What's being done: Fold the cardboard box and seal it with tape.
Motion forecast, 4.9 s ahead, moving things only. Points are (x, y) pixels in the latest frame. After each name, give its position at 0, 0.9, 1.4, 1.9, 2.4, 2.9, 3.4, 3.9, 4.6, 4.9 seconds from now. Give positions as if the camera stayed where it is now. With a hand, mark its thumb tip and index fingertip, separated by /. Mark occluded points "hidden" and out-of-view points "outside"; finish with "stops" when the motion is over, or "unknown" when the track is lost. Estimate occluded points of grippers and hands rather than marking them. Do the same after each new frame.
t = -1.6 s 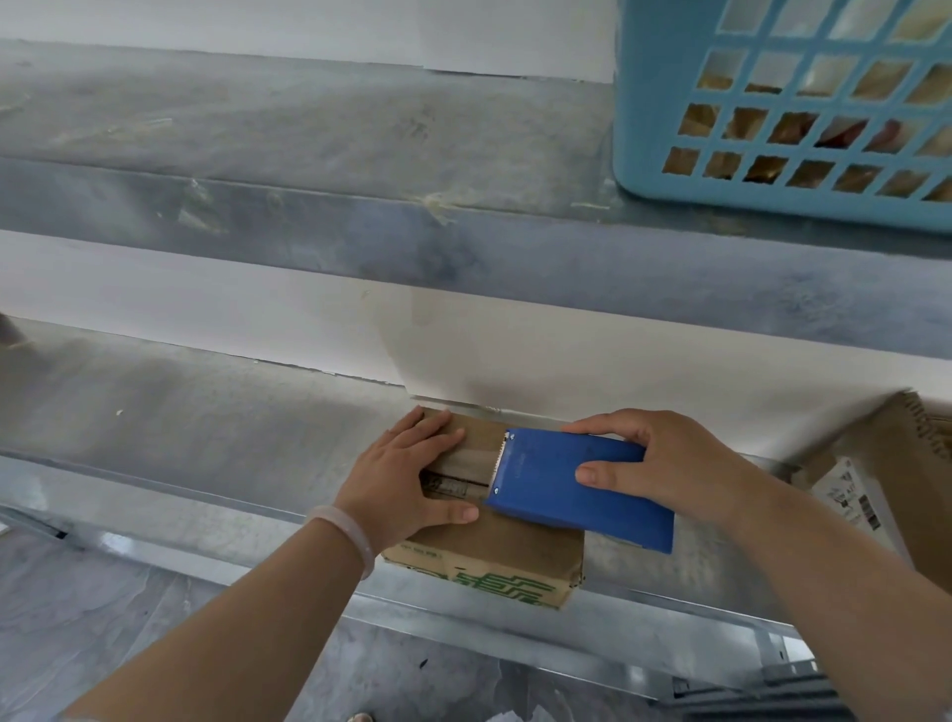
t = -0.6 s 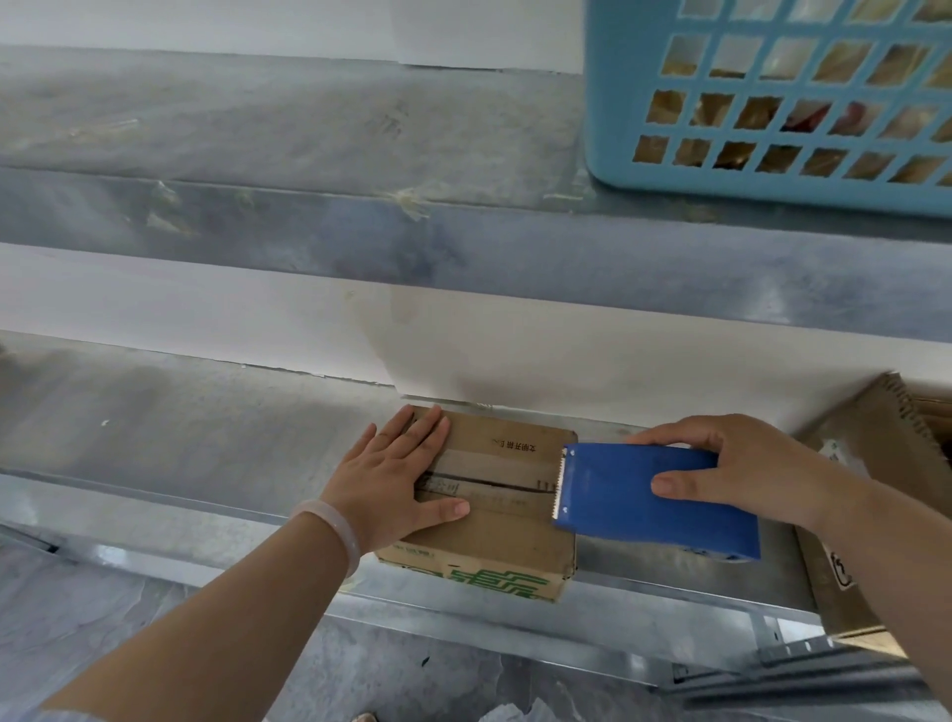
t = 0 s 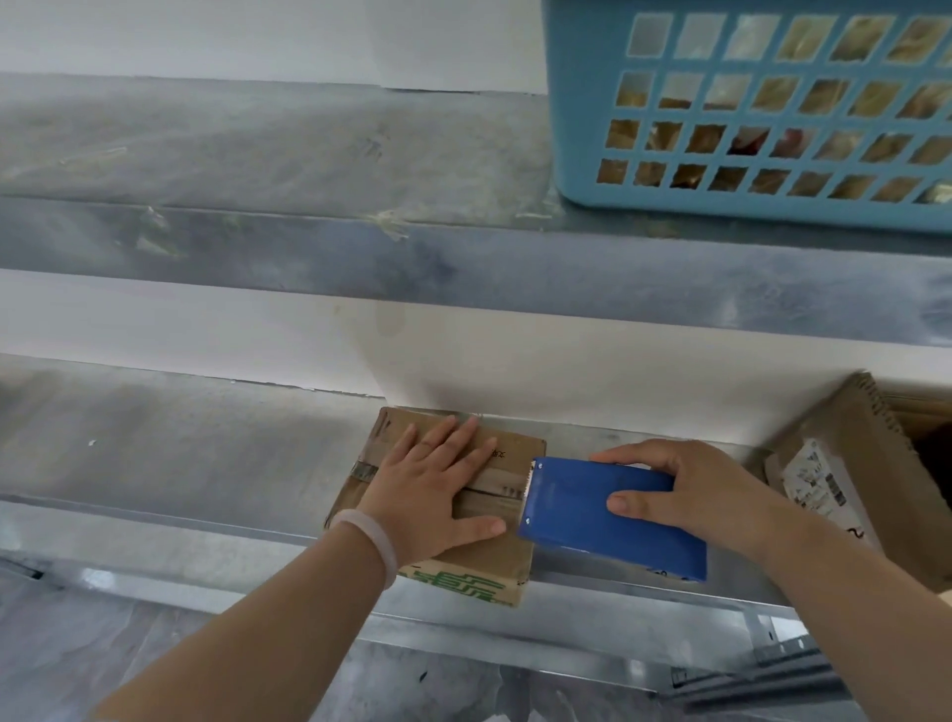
small brown cardboard box with green print: (443, 502) (449, 501) (448, 500) (447, 498) (443, 497) (417, 485) (416, 489) (401, 485) stops
blue tape dispenser with tape roll: (614, 515) (635, 538) (667, 515) (662, 504) (631, 499) (611, 495) stops
left hand: (504, 513)/(498, 429) (498, 518)/(491, 430) (499, 514)/(491, 429) (499, 511)/(493, 427) (497, 508)/(491, 425) (477, 493)/(466, 417) (396, 453)/(355, 405) (375, 439)/(361, 390) (408, 509)/(423, 445) (400, 494)/(419, 467)
right hand: (602, 496)/(589, 461) (610, 509)/(605, 471) (643, 482)/(637, 448) (707, 587)/(647, 521) (617, 606)/(624, 563) (502, 466)/(540, 437) (486, 455)/(511, 450) (482, 462)/(528, 422) (426, 524)/(446, 453) (429, 523)/(454, 458)

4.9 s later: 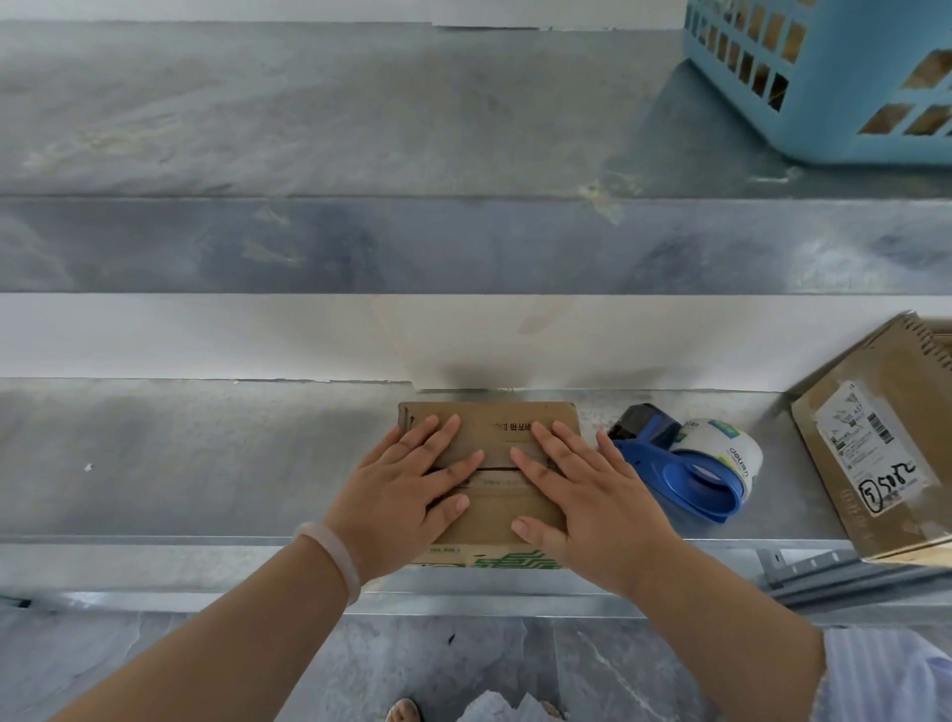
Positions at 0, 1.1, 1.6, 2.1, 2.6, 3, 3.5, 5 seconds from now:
small brown cardboard box with green print: (488, 481) (511, 483) (530, 473) (543, 457) stops
blue tape dispenser with tape roll: (686, 462) (686, 462) (686, 462) (704, 475) (744, 445) (767, 433) (806, 449) (745, 554)
left hand: (468, 486)/(474, 454) (439, 468)/(414, 411) (520, 564)/(496, 496) (561, 533)/(516, 484) (757, 467)/(738, 485) (723, 460)/(734, 455) (685, 463)/(690, 470) (427, 502)/(442, 516)
right hand: (513, 514)/(514, 441) (514, 560)/(498, 497) (683, 466)/(718, 386) (697, 511)/(729, 437) (707, 539)/(782, 443) (837, 447)/(823, 407) (909, 465)/(789, 426) (746, 570)/(720, 525)

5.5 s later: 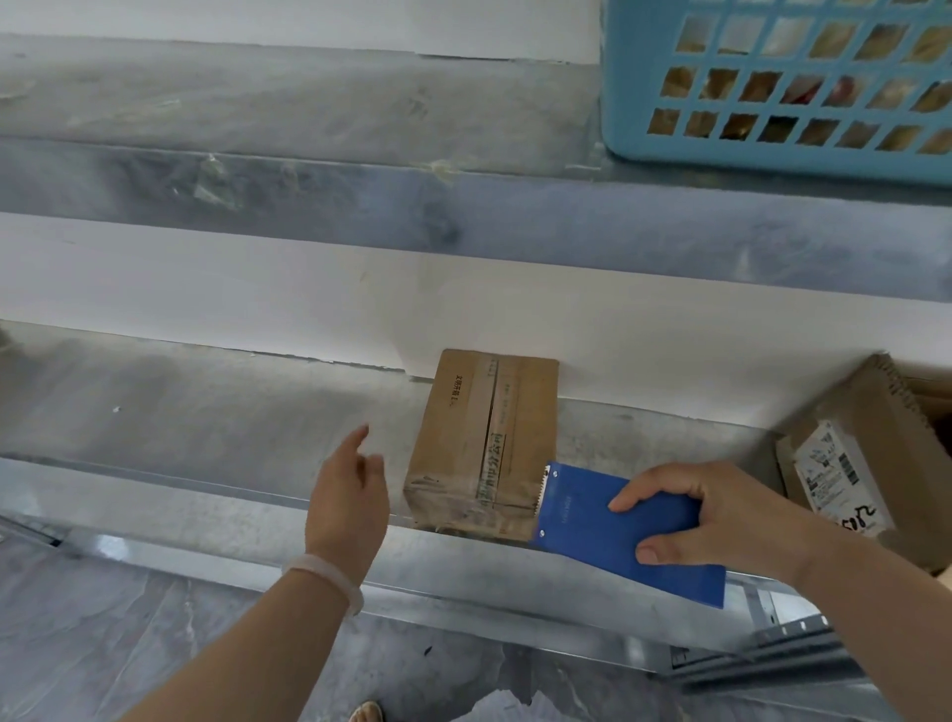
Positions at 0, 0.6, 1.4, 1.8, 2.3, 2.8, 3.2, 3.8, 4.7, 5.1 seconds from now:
blue tape dispenser with tape roll: (631, 531) (674, 534) (625, 540) (627, 541) (634, 536) (626, 544) (681, 554) (681, 455) (651, 483) (651, 483)
left hand: (377, 453)/(370, 423) (516, 464)/(530, 416) (518, 466)/(531, 416) (518, 469)/(531, 415) (519, 468)/(533, 415) (519, 472)/(532, 415) (518, 472)/(533, 416) (515, 468)/(527, 415) (515, 466)/(525, 419) (495, 436)/(513, 440)
right hand: (632, 555)/(613, 506) (679, 560)/(655, 510) (593, 543)/(583, 505) (605, 544)/(595, 513) (608, 542)/(598, 512) (597, 541)/(586, 514) (649, 543)/(637, 523) (696, 505)/(638, 441) (532, 489)/(560, 450) (524, 494)/(529, 436)

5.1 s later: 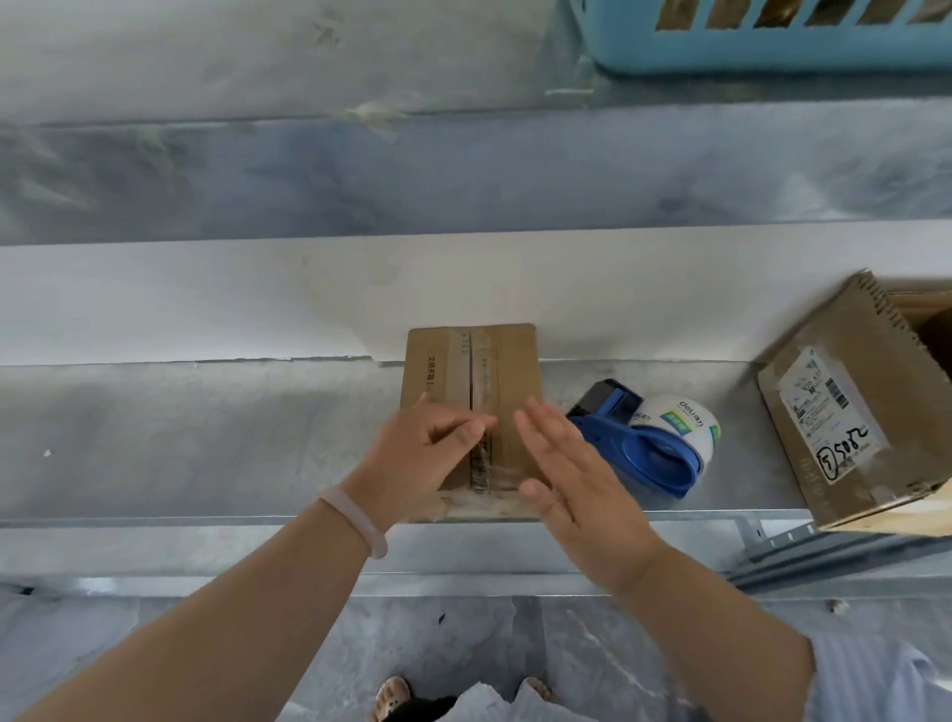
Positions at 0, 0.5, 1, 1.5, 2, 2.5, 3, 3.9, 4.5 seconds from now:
small brown cardboard box with green print: (472, 418) (469, 420) (469, 420) (470, 421) (470, 422) (470, 422) (464, 466) (447, 478) (487, 438)
left hand: (482, 420)/(501, 421) (468, 491)/(483, 456) (447, 467)/(433, 408) (414, 454)/(396, 407) (393, 442)/(403, 412) (410, 450)/(399, 411) (402, 474)/(366, 427) (388, 486)/(360, 420) (477, 516)/(422, 437)
right hand: (522, 479)/(517, 414) (510, 485)/(497, 439) (518, 477)/(501, 425) (514, 453)/(532, 395) (532, 448)/(540, 396) (515, 458)/(541, 398) (545, 454)/(540, 432) (531, 495)/(491, 474) (607, 463)/(639, 372)

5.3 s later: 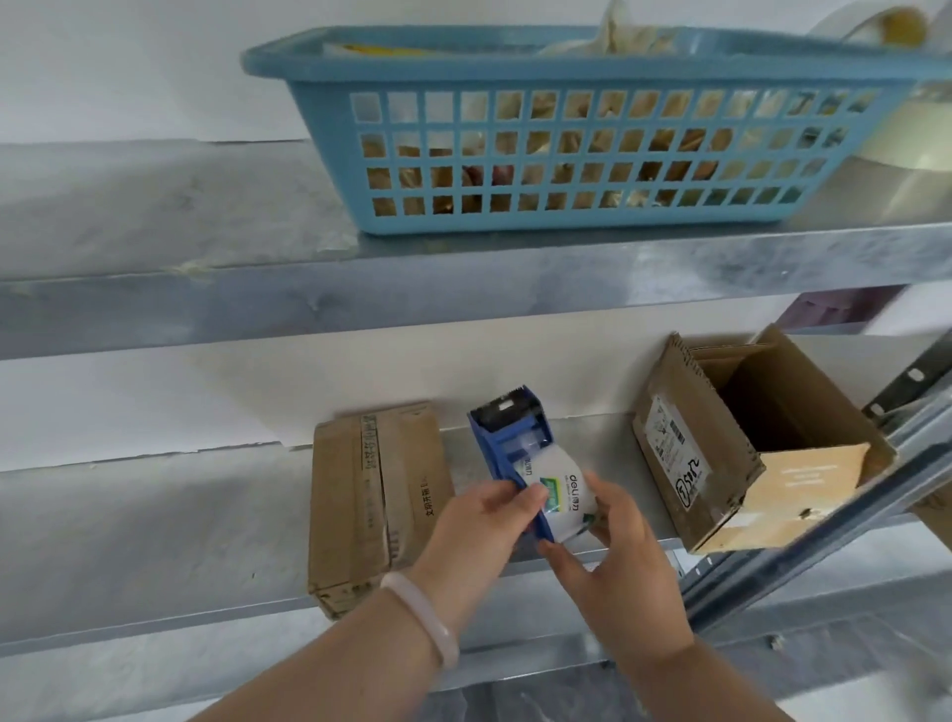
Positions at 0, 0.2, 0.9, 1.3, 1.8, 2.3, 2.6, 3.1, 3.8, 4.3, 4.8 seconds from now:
blue tape dispenser with tape roll: (533, 466) (533, 456) (576, 463) (539, 509) (510, 536) (566, 531) (542, 535) (534, 531) (578, 521) (535, 549) (534, 551)
left hand: (547, 482)/(547, 500) (545, 482)/(549, 495) (513, 495)/(543, 497) (423, 426)/(469, 466) (398, 504)/(412, 521) (272, 555)/(285, 562) (289, 568)/(300, 569) (286, 533)/(276, 498) (422, 524)/(430, 468) stops
right hand: (538, 551)/(580, 480) (548, 545)/(573, 476) (620, 449)/(571, 465) (586, 523)/(541, 443) (526, 558)/(497, 509) (598, 565)/(546, 506) (544, 556)/(515, 515) (533, 549)/(509, 511) (581, 537)/(549, 501) (508, 562)/(494, 527) (501, 556)/(493, 530)

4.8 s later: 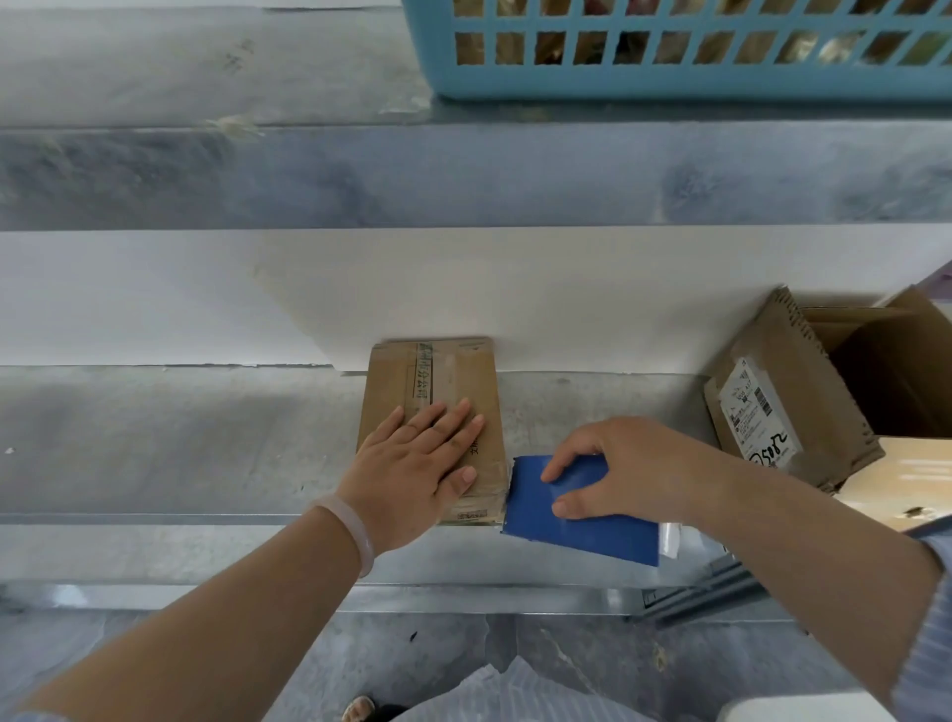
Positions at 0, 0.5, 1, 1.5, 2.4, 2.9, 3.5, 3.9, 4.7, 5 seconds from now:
blue tape dispenser with tape roll: (585, 508) (583, 518) (640, 404) (602, 449) (602, 434) stops
left hand: (468, 465)/(482, 407) (464, 466)/(481, 404) (473, 461)/(479, 414) (470, 463)/(479, 406) (416, 437)/(430, 434) (410, 499)/(420, 444) (392, 457)/(356, 414) (431, 473)/(359, 407) (413, 474)/(377, 406) (430, 502)/(390, 411)
right hand: (548, 508)/(542, 480) (552, 525)/(538, 495) (652, 437)/(590, 379) (624, 544)/(613, 495) (461, 485)/(455, 436) (459, 488)/(456, 438) (479, 457)/(494, 424) (436, 474)/(479, 427) (446, 461)/(506, 401) (432, 491)/(494, 402)

